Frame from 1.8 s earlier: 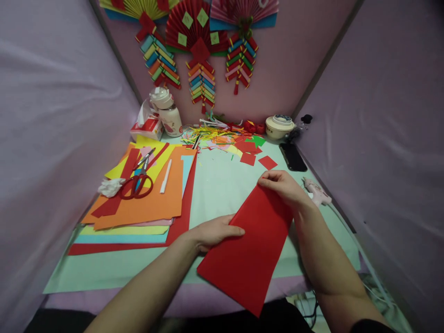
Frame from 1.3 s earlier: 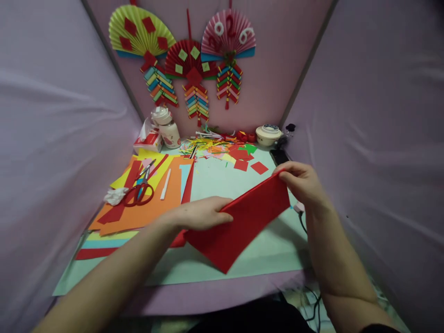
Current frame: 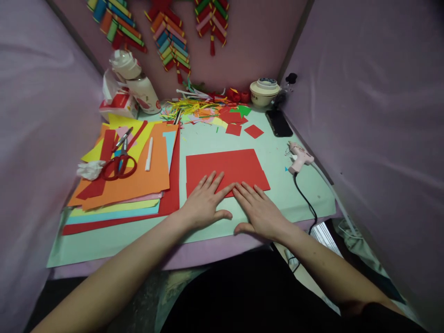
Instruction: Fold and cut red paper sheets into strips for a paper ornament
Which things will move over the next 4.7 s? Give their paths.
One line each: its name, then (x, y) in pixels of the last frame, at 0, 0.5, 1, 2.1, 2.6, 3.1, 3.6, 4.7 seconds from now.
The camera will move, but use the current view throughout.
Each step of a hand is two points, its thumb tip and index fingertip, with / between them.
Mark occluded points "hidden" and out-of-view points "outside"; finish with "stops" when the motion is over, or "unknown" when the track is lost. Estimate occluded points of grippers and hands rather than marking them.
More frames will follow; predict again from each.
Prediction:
red paper sheets: (226, 175) (227, 173) (227, 173) (260, 155) (260, 250) (245, 241) (247, 242) (239, 247)
left hand: (234, 216)/(234, 183) (231, 220)/(234, 185) (225, 221)/(232, 194) (229, 178)/(246, 161) (258, 227)/(267, 202) (242, 207)/(250, 199) (240, 209)/(250, 204) (234, 202)/(231, 215)
right hand: (234, 232)/(233, 188) (234, 232)/(231, 191) (232, 230)/(230, 192) (287, 165)/(308, 125) (267, 158)/(269, 165) (233, 180)/(239, 177) (235, 180)/(238, 185) (233, 198)/(232, 184)

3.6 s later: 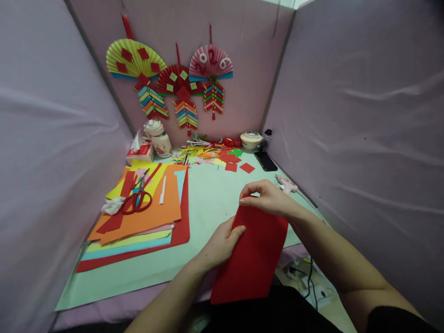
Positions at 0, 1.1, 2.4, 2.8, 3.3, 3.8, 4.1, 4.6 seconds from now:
red paper sheets: (254, 250) (248, 258) (270, 274) (273, 263) (280, 238) (233, 211) (234, 215) (234, 216)
left hand: (246, 224)/(253, 222) (241, 219)/(239, 232) (255, 246)/(258, 251) (256, 252)/(257, 255) (241, 253)/(242, 257) (217, 243)/(219, 226) (237, 248)/(232, 222) (242, 256)/(237, 231)
right hand: (240, 201)/(243, 205) (240, 215)/(238, 205) (262, 204)/(252, 201) (269, 196)/(264, 190) (301, 176)/(295, 171) (275, 228)/(268, 227) (260, 234)/(251, 224) (246, 246)/(240, 234)

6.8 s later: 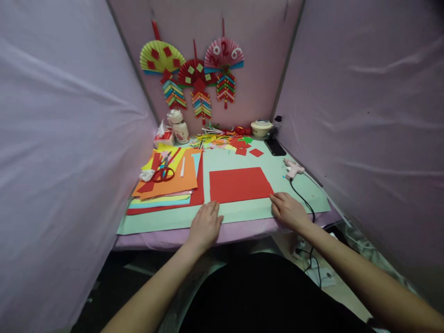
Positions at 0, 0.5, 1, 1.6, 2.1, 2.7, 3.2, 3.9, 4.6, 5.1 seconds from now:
red paper sheets: (239, 184) (232, 177) stops
red-handled scissors: (164, 170) (164, 170) (167, 165) (250, 179) (248, 169) (248, 171) (248, 172) (248, 173) (266, 161) (254, 171)
left hand: (219, 216)/(218, 205) (215, 196)/(212, 187) (171, 167)/(165, 168) (251, 193)/(250, 191) (244, 197)/(245, 185) (245, 199)/(244, 185) (245, 199)/(244, 185) (245, 199)/(246, 188) (250, 199)/(248, 186) (238, 186)/(243, 186)
right hand: (274, 204)/(269, 197) (262, 188)/(262, 181) (265, 184)/(267, 178) (249, 181)/(247, 181) (244, 171)/(247, 178) (242, 175)/(249, 178) unknown

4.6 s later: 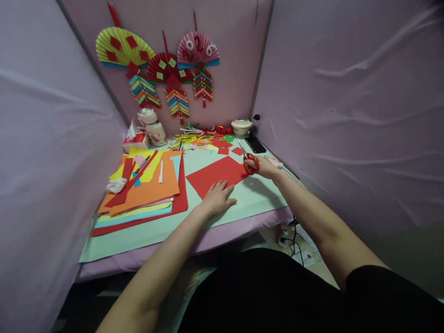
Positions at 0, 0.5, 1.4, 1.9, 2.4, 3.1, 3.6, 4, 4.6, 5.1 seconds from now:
red-handled scissors: (249, 160) (238, 171) (232, 179) (230, 180) (224, 187) (220, 194) (232, 176) (253, 162) (177, 182) (162, 190)
left hand: (236, 200)/(234, 187) (224, 188)/(228, 187) (220, 191)/(220, 190) (212, 204)/(217, 200) (212, 205)/(217, 199) (211, 206)/(216, 203) (209, 206)/(212, 198) (224, 202)/(222, 193) unknown
right hand: (244, 163)/(249, 168) (233, 173)/(239, 178) (225, 183)/(231, 189) (223, 183)/(229, 189) (216, 190)/(223, 197) (209, 197)/(214, 206) (222, 180)/(223, 186) (246, 162)/(247, 167) (179, 190)/(184, 185) unknown

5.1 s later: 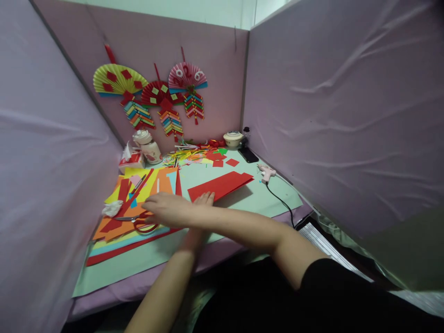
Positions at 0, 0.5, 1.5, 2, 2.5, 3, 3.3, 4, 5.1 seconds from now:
red paper sheets: (220, 187) (234, 181) (234, 211) (228, 210) (228, 208) (232, 213) (223, 188) (226, 179) (225, 184)
red-handled scissors: (160, 207) (143, 219) stops
left hand: (211, 205)/(213, 196) (212, 200)/(217, 186) (203, 196)/(199, 186) (228, 204)/(224, 193) (219, 210)/(203, 195) (208, 204)/(204, 201) (201, 183)/(202, 185) (220, 194)/(224, 187) (220, 190)/(227, 186)

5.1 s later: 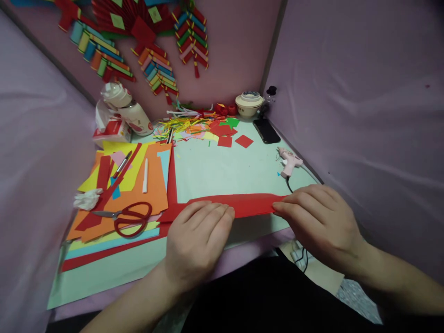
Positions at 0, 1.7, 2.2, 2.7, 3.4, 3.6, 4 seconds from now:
red paper sheets: (232, 205) (247, 233) (237, 195) (239, 212) (235, 209) (232, 197) (233, 189)
left hand: (224, 221)/(237, 214) (197, 203)/(199, 202) (200, 204)/(206, 192) (192, 209)/(204, 203) (186, 223)/(208, 207) (197, 214)/(205, 209) (200, 198)/(189, 215)

